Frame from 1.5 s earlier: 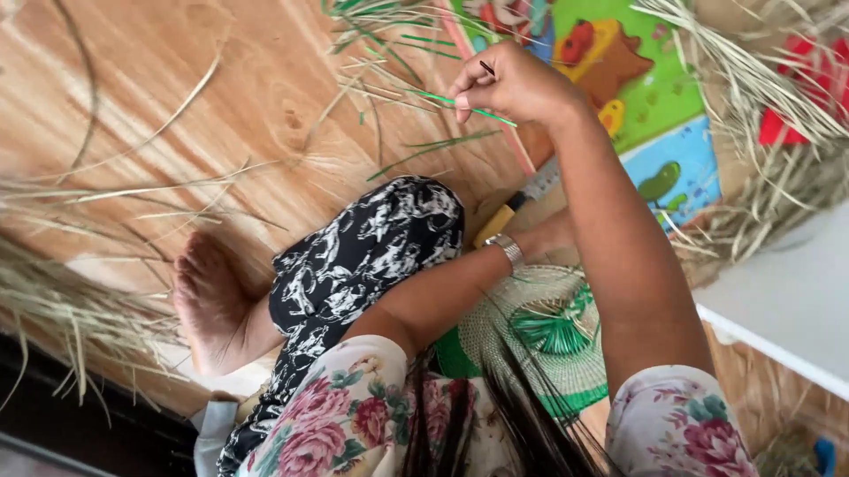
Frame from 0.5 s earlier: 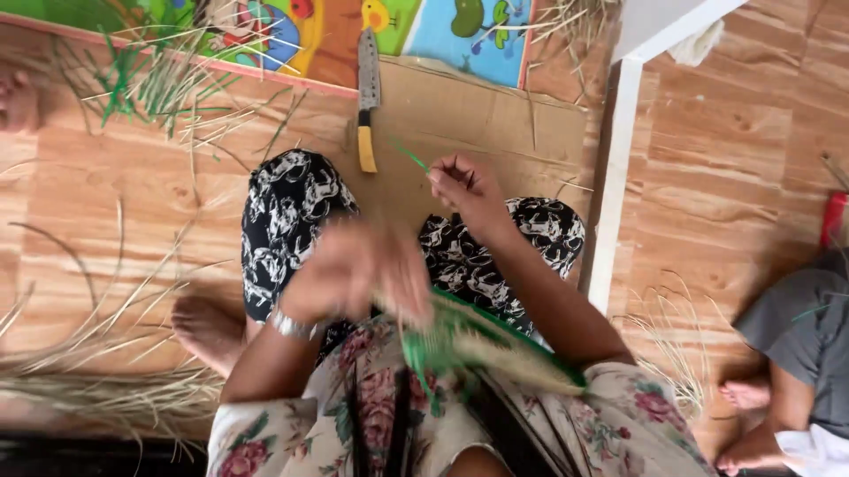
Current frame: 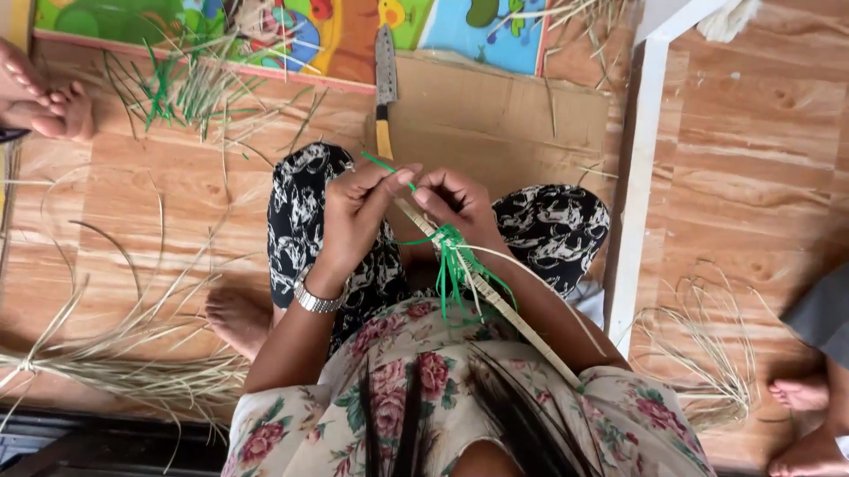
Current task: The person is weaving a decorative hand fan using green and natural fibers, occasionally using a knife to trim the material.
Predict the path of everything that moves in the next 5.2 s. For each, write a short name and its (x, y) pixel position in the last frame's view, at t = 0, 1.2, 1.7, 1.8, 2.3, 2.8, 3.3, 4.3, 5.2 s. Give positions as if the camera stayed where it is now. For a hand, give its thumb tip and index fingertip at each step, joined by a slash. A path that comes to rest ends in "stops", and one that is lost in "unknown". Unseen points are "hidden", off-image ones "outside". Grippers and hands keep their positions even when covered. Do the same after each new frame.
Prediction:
green and natural woven hand fan: (488, 291) (375, 217) (380, 203) stops
yellow-handled knife: (385, 95) (385, 95) (386, 111) (383, 101) (506, 80) (546, 106) (530, 119) (546, 105) (518, 142)
green fiber strip: (387, 170) (355, 272) (367, 163) (351, 121) (459, 43) (500, 55) (500, 131) (508, 135) (471, 164)
left hand: (409, 181)/(415, 177) (367, 274)/(395, 264) (371, 165)/(392, 174) (363, 106)/(380, 115) (463, 31)/(460, 17) (502, 42)/(503, 39) (507, 82)/(510, 92) (491, 139)/(503, 146) (456, 165)/(460, 177)
right hand: (422, 197)/(419, 200) (443, 157)/(450, 126) (378, 128)/(389, 112) (378, 120)/(387, 118) (507, 91)/(496, 77) (523, 124)/(519, 137) (505, 149)/(504, 161) (507, 146)/(514, 148) (472, 162)/(476, 176)

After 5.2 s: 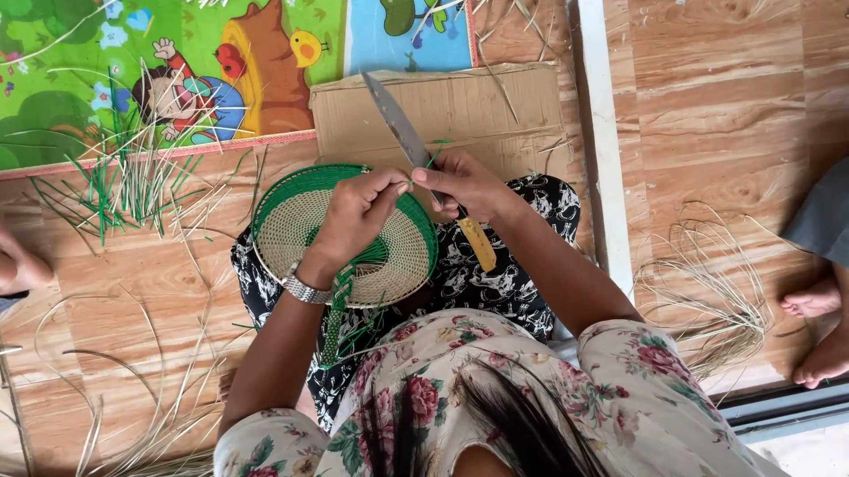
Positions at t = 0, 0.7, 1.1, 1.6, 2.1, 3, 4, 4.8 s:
green and natural woven hand fan: (345, 241) (345, 241) (345, 241) (272, 227) (283, 197) (391, 302) (371, 239) (404, 184)
yellow-handled knife: (424, 166) (440, 89) (430, 133) stops
green fiber strip: (414, 178) (235, 234) (282, 324) (285, 272) (338, 203) (397, 175) (389, 157) (365, 212)
thin black awl: (421, 181) (421, 181) (386, 177) (316, 227) (323, 217) (427, 321) (498, 239) hidden
left hand: (400, 184)/(408, 194) (250, 269)/(243, 259) (291, 336)/(285, 326) (313, 290)/(306, 290) (371, 228)/(366, 221) (436, 262)/(431, 247) (436, 204)/(431, 196) (400, 247)/(393, 240)
right hand: (417, 173)/(427, 184) (457, 101)/(477, 98) (429, 172)/(417, 158) (383, 229)/(381, 201) (387, 213)/(384, 191) (441, 291)/(446, 266) (502, 233)/(524, 210) (431, 202)/(435, 209)

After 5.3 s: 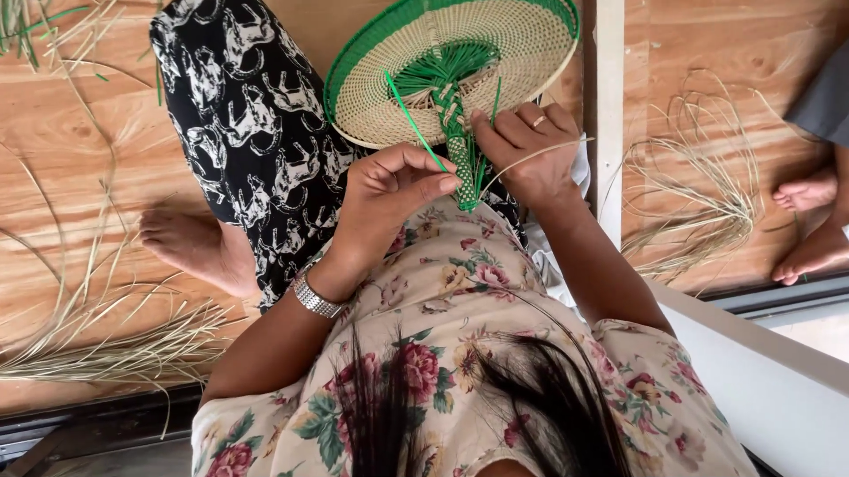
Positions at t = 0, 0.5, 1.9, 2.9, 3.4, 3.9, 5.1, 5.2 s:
green and natural woven hand fan: (451, 69) (451, 64) (453, 65) (404, 84) (404, 84) (404, 84) (437, 91) (441, 91)
green fiber strip: (414, 125) (415, 126) (431, 124) (456, 81) (484, 174) hidden hidden hidden
thin black awl: hidden hidden hidden (564, 208) (546, 218) (558, 238) hidden hidden
left hand: (452, 183)/(444, 175) (456, 179)/(445, 170) (460, 180)/(453, 170) (480, 134)/(475, 126) (517, 207)/(513, 198) (520, 211)/(519, 210) (571, 196)/(557, 191) (577, 209)/(567, 209)
right hand: (474, 111)/(482, 124) (476, 98)/(481, 114) (472, 108)/(478, 115) (562, 199)/(554, 177) (519, 208)/(519, 206) (539, 226)/(535, 223) (551, 229)/(558, 228) (550, 235)/(556, 235)

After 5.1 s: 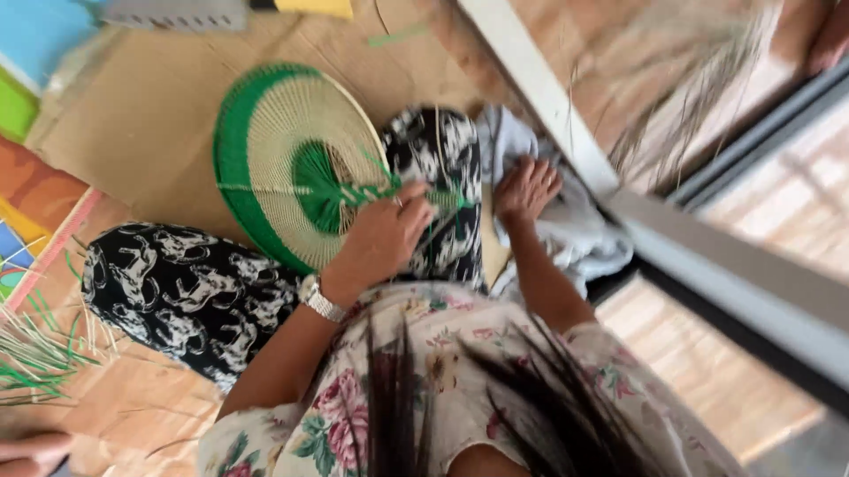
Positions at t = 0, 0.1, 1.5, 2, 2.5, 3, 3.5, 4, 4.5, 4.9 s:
green and natural woven hand fan: (305, 175) (303, 179) (363, 185) (327, 149) (316, 143) (296, 141) (262, 121) (249, 116) (284, 120) (286, 121)
thin black awl: hidden hidden (524, 313) (512, 268) (509, 260) (500, 255) (480, 243) hidden hidden hidden
left hand: (431, 214)/(419, 217) (436, 231)/(432, 233) (460, 300)/(461, 302) (475, 259)/(471, 262) (474, 251)/(470, 250) (465, 247)/(460, 244) (449, 236)/(443, 235) (449, 229)/(442, 233) (454, 226)/(449, 229) (458, 227)/(453, 234)
right hand: (513, 170)/(519, 164) (517, 176)/(522, 172) (495, 318)/(495, 303) (520, 283)/(508, 260) (513, 272)/(503, 252) (503, 261)/(492, 247) (487, 252)/(473, 237) (487, 246)/(469, 230) (488, 247)/(473, 235) (489, 245)/(475, 236)

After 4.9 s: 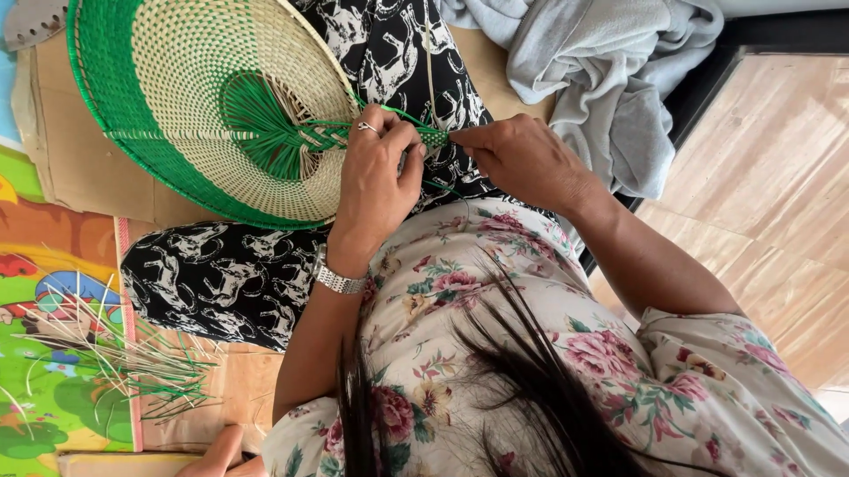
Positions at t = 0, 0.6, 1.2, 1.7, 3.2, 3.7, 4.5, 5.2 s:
green and natural woven hand fan: (223, 109) (207, 119) (202, 120) (196, 117) (195, 121) (240, 122) outside outside
thin black awl: hidden hidden hidden hidden (441, 136) (458, 142) (370, 270) outside
left hand: (420, 143)/(416, 155) (425, 139)/(415, 147) (427, 140)/(413, 147) (424, 140)/(412, 147) (417, 138)/(404, 153) (414, 151)/(404, 169) outside outside
right hand: (472, 147)/(454, 143) (473, 139)/(467, 158) (473, 137)/(470, 164) (471, 141)/(460, 160) (451, 142)/(444, 154) (434, 157)/(438, 140) unknown

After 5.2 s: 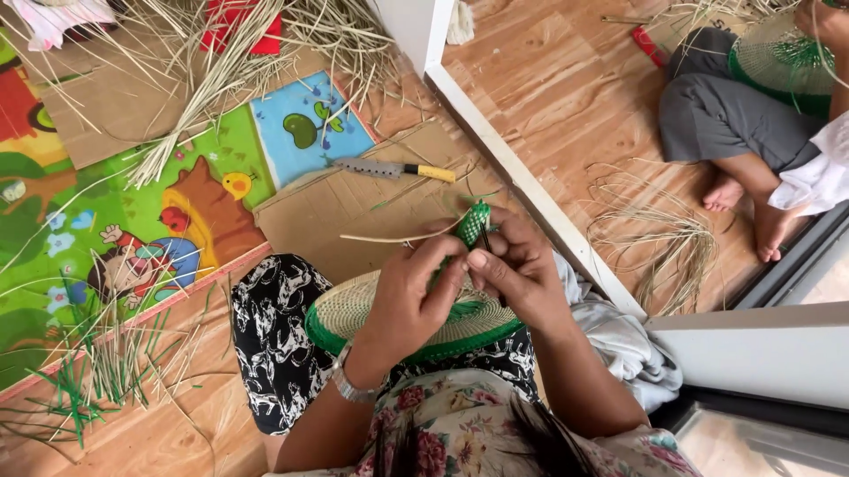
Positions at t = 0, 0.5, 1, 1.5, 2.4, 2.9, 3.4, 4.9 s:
green and natural woven hand fan: (418, 315) (450, 303) (495, 259) (561, 215) (520, 213) (510, 211) (505, 205) (496, 209)
thin black awl: (494, 265) (519, 276) (614, 255) (644, 281) (575, 243) (560, 226) (549, 212) (543, 196)
left hand: (467, 256)/(473, 262) (504, 252)/(509, 254) (548, 245)/(574, 207) (576, 246)/(597, 227) (523, 230)/(545, 219) (518, 214)/(534, 201) (510, 203)/(526, 185) (509, 198)/(514, 188)
right hand: (469, 250)/(472, 193) (516, 244)/(512, 240) (561, 255)/(564, 252) (579, 277)/(589, 268) (532, 243)/(535, 245) (522, 222)/(523, 224) (510, 209)/(511, 211) (515, 189)/(514, 188)

